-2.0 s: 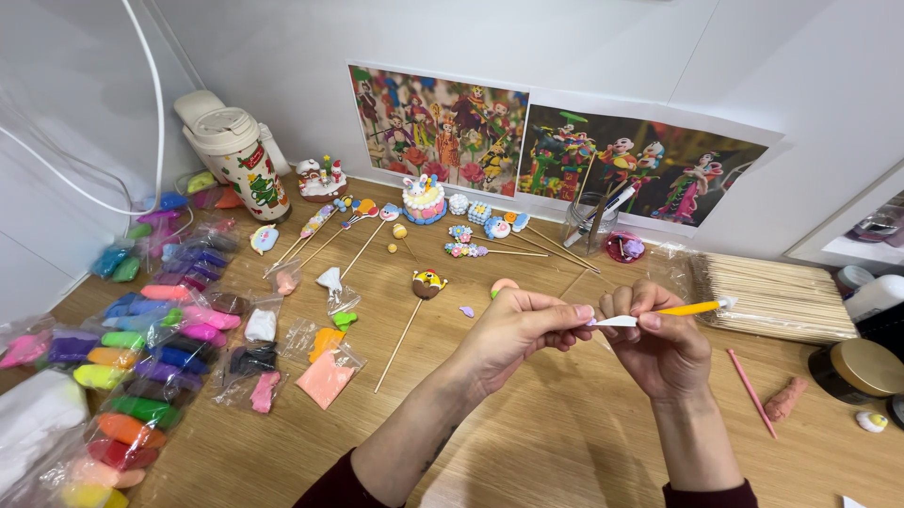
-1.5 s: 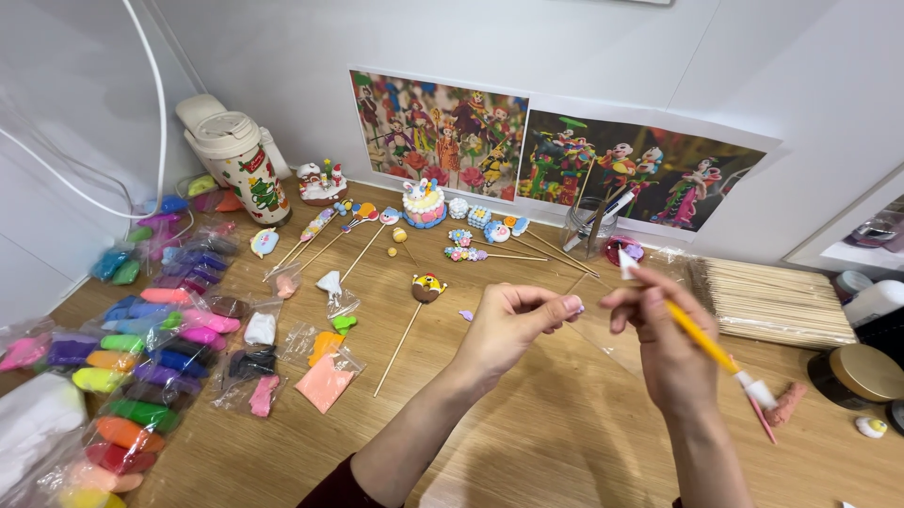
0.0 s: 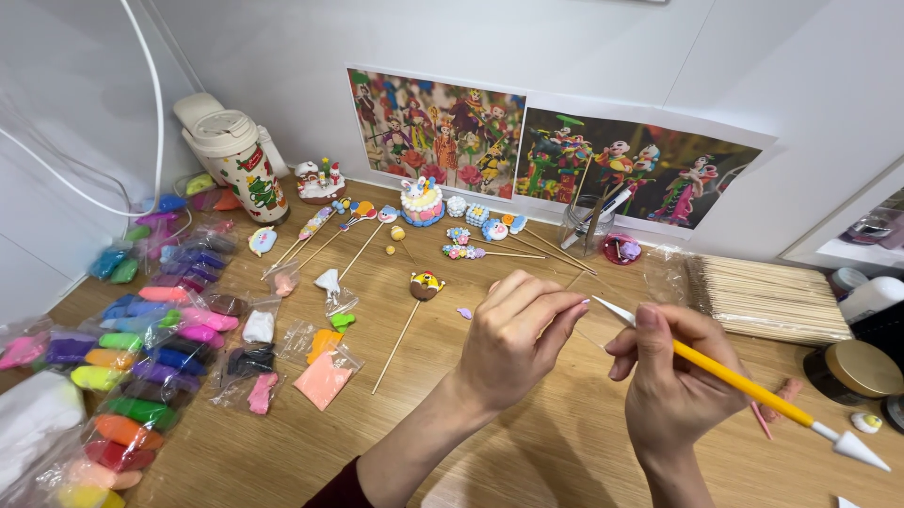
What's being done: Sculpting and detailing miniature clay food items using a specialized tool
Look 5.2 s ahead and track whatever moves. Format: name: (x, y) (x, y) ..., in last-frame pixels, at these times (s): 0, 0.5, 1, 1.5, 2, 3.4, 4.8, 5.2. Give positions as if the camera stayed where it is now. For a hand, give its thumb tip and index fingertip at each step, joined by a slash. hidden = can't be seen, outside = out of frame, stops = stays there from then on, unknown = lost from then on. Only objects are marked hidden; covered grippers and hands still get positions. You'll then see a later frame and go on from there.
yellow sculpting tool with white tips: (727, 377) (706, 395) (687, 400) (693, 400) (691, 395) (669, 347) (701, 380) (700, 381)
tiny lilac clay piece: (585, 301) (583, 300) (581, 298) (584, 298) (585, 300) (590, 322) stops
left hand: (583, 305)/(582, 298) (582, 302)/(582, 296) (581, 303)/(580, 297) (583, 302)/(582, 297) (586, 305)/(584, 298) (588, 323)/(593, 332) (588, 322)/(587, 323) (587, 324)/(586, 324)
right hand: (652, 305)/(646, 314) (626, 328)/(632, 324) (615, 335)/(623, 331) (619, 336)/(629, 331) (618, 335)/(628, 331) (609, 317)/(603, 292) (625, 343)/(627, 343) (622, 345)/(626, 346)

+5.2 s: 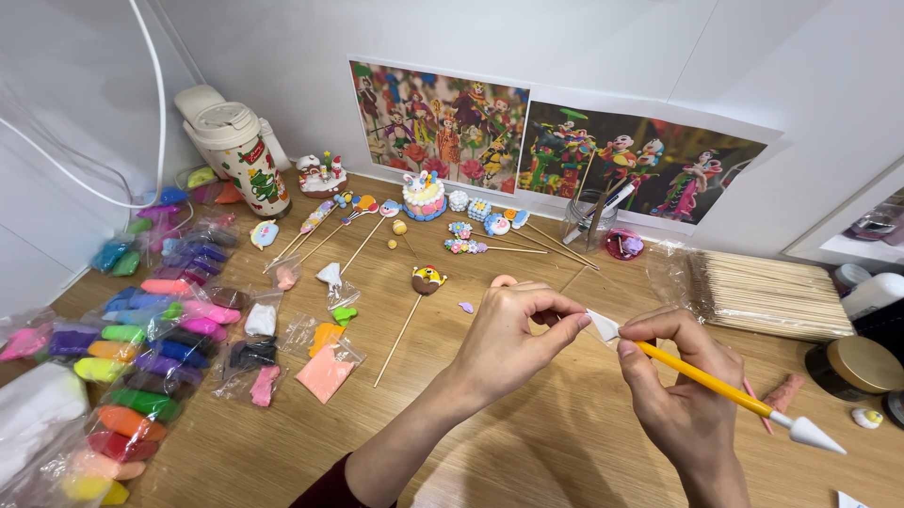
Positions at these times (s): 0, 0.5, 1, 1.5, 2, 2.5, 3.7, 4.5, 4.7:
yellow sculpting tool with white tips: (702, 377) (665, 365) (669, 349) (662, 344) (655, 350) (736, 314) (671, 374) (646, 345) (651, 339)
tiny lilac clay piece: (586, 316) (592, 323) (584, 315) (579, 317) (582, 315) (571, 296) (573, 289) (580, 298) (583, 301)
left hand: (589, 319)/(588, 319) (595, 325)/(592, 332) (584, 316)/(584, 325) (575, 305)/(580, 330) (579, 308)/(582, 325) (566, 298)/(571, 300) (571, 292)/(572, 294) (577, 299)/(579, 303) (579, 303)/(581, 316)
right hand: (625, 340)/(628, 341) (603, 324)/(596, 318) (607, 307)/(589, 317) (587, 315)/(581, 320) (589, 316)/(577, 313) (671, 308)/(647, 291) (603, 318)/(609, 316) (590, 310)/(585, 297) (591, 305)/(586, 304)

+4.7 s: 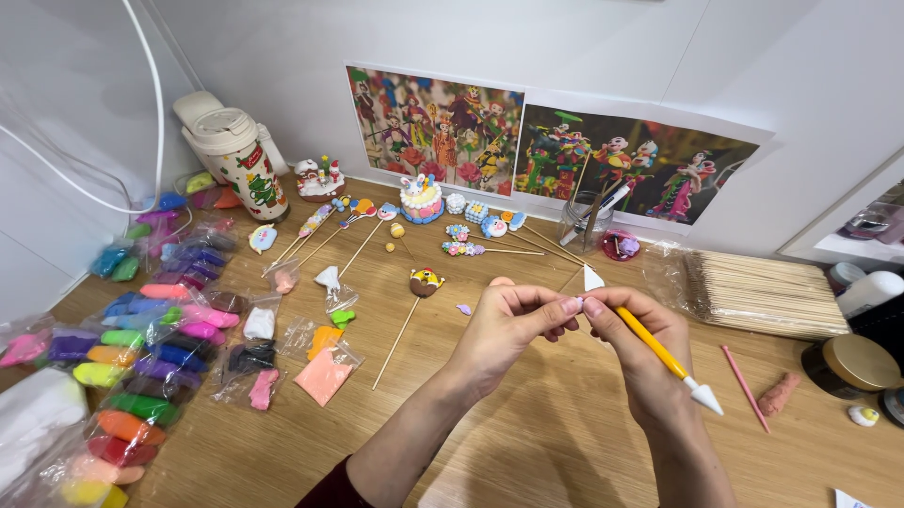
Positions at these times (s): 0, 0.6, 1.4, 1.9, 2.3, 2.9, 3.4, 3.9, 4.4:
yellow sculpting tool with white tips: (648, 339) (721, 356) (686, 365) (686, 370) (689, 374) (686, 373) (681, 384) (673, 384) (696, 379)
left hand: (577, 304)/(579, 317) (567, 294)/(568, 297) (572, 295)/(571, 298) (576, 295)/(573, 302) (576, 300)/(572, 311) (578, 307)/(574, 315) (576, 296)/(575, 302) (582, 300)/(579, 306) (577, 302)/(575, 312)
right hand: (589, 306)/(583, 305) (640, 310)/(634, 306) (610, 325)/(612, 319) (608, 327)/(611, 320) (610, 331)/(612, 329) (609, 334)/(607, 334) (613, 326)/(616, 328) (610, 325)/(614, 331) (653, 307)/(641, 285)

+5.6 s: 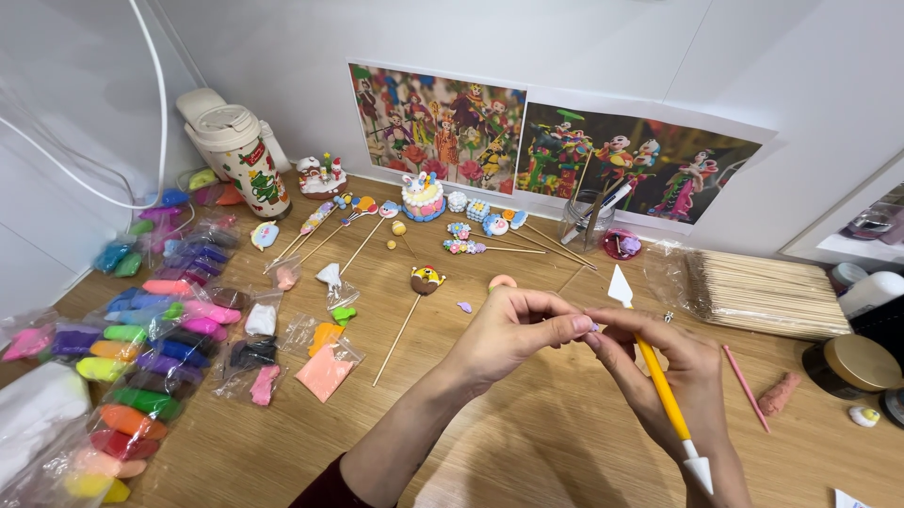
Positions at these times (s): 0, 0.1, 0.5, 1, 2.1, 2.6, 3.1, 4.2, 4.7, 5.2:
yellow sculpting tool with white tips: (660, 380) (661, 379) (648, 365) (633, 334) (593, 347) (580, 352) (585, 351) (648, 340) stops
tiny lilac clay piece: (592, 327) (595, 325) (577, 319) (569, 299) (533, 309) (534, 303) (542, 303) (577, 295) stops
peach and green clay donut: (503, 284) (503, 284) (503, 284) (503, 284) (513, 266) (527, 270) (529, 269) (524, 268) (519, 271) (536, 276)
left hand: (589, 325)/(594, 334) (586, 319)/(594, 332) (574, 313)/(578, 318) (481, 290)/(478, 276) (519, 266)/(506, 243) (534, 267)/(535, 241) (529, 273)/(541, 240) (519, 262)/(520, 245) (517, 266)/(531, 246) (528, 270)/(537, 249)
right hand: (589, 337)/(587, 317) (589, 335)/(590, 318) (580, 327)/(575, 311) (572, 308)/(573, 299) (536, 315)/(534, 314) (545, 308)/(542, 303) (550, 309)/(551, 306) (586, 299)/(581, 300) (580, 300)/(575, 302) (582, 297)/(577, 295)

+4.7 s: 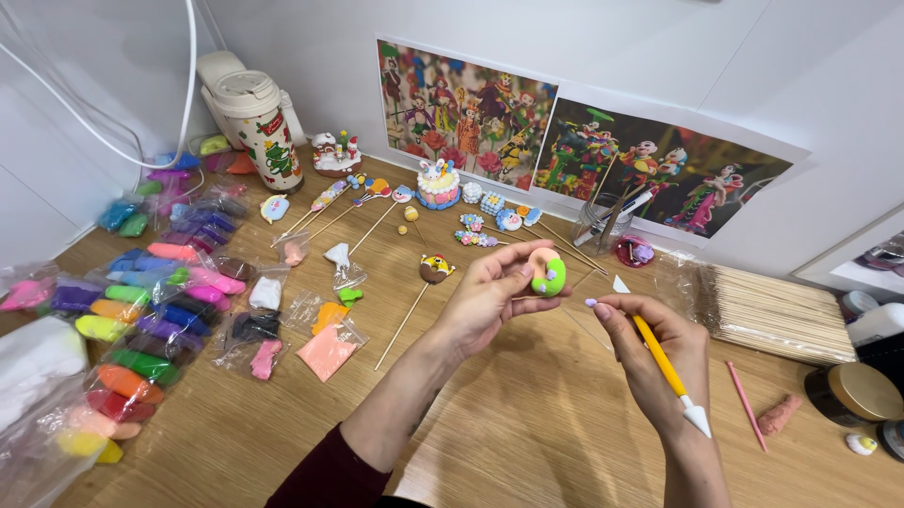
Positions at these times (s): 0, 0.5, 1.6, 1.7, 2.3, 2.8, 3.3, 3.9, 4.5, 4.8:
yellow sculpting tool with white tips: (658, 354) (667, 356) (649, 359) (638, 353) (569, 351) (563, 347) (565, 344) (567, 343) (614, 319) (617, 322)
tiny lilac clay piece: (590, 302) (594, 299) (592, 306) (591, 304) (537, 319) (537, 311) hidden hidden hidden hidden
peach and green clay donut: (545, 272) (563, 279) (543, 291) (537, 296) (533, 299) (538, 295) (542, 293) (545, 295) (548, 292) (554, 291)
left hand: (536, 266)/(552, 247) (548, 272)/(558, 251) (535, 289)/(535, 269) (529, 293)/(531, 278) (537, 301)/(526, 286) (541, 294)/(531, 280) (538, 296)/(531, 281) (542, 296)/(538, 279) (538, 285)/(542, 264) (541, 294)/(546, 265)
right hand: (600, 307)/(594, 309) (604, 304)/(598, 302) (598, 311)/(596, 314) (600, 307)/(598, 304) (546, 323)/(541, 322) (546, 319)/(543, 318) (547, 317)/(547, 319) (551, 318)/(554, 320) (585, 294)/(576, 292) (580, 297)/(569, 294)

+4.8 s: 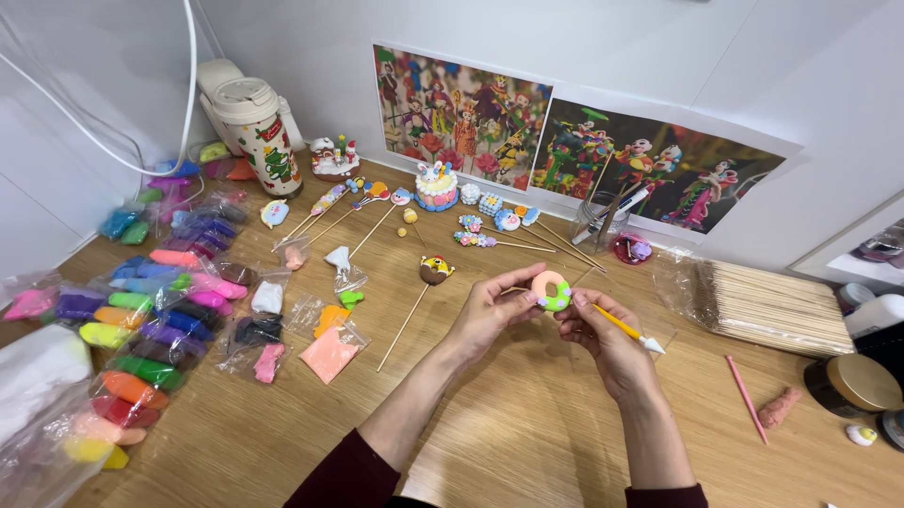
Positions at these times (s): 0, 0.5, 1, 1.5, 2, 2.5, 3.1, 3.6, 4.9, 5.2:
yellow sculpting tool with white tips: (614, 320) (612, 320) (601, 311) (586, 317) (587, 325) stops
left hand: (539, 295)/(543, 265) (547, 300)/(543, 262) (545, 290)/(535, 249) (534, 297)/(527, 277) (540, 310)/(532, 286) (530, 299)/(528, 293) (535, 300)/(532, 293) (522, 296)/(532, 297) (519, 290)/(531, 304) (526, 293)/(533, 309)
right hand: (578, 297)/(567, 294) (575, 299)/(570, 292) (564, 294)/(562, 281) (554, 303)/(554, 292) (555, 307)/(558, 291) (552, 307)/(557, 292) stops

